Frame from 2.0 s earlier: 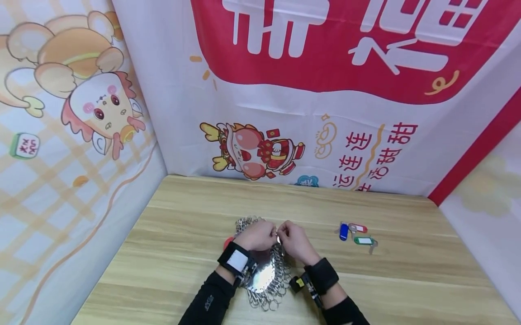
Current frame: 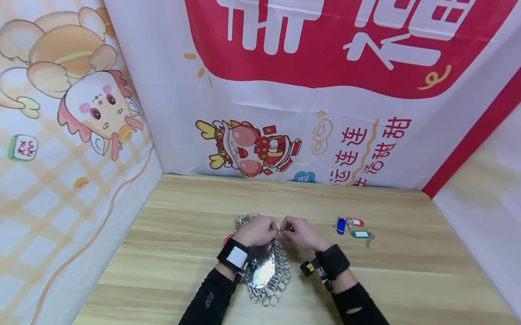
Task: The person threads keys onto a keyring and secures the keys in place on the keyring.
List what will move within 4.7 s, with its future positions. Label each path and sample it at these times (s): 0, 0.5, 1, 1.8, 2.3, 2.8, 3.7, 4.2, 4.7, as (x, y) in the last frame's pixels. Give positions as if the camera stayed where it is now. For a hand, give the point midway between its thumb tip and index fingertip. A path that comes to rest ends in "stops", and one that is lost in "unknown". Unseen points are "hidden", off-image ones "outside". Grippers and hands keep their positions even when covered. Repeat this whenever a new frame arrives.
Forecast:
key with blue tag: (341, 226) (341, 226) (341, 226) (341, 227) (340, 226) (345, 220) (296, 238) (291, 247) (293, 249)
left hand: (271, 233) (267, 229) (266, 238) (277, 245) (278, 246) (278, 250) (274, 241) stops
right hand: (278, 231) (281, 228) (319, 217) (337, 219) (335, 217) (342, 211) (287, 231) (277, 241) (281, 239)

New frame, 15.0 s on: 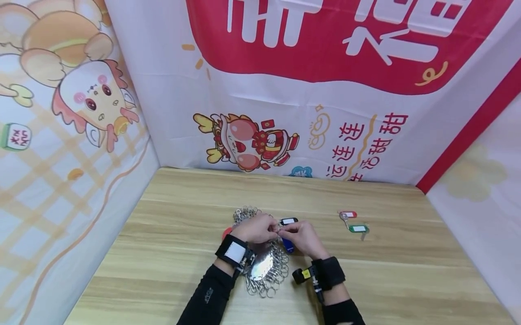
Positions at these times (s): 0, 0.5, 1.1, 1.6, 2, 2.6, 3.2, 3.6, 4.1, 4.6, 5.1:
key with blue tag: (288, 245) (289, 244) (289, 244) (289, 244) (290, 242) (278, 243) stops

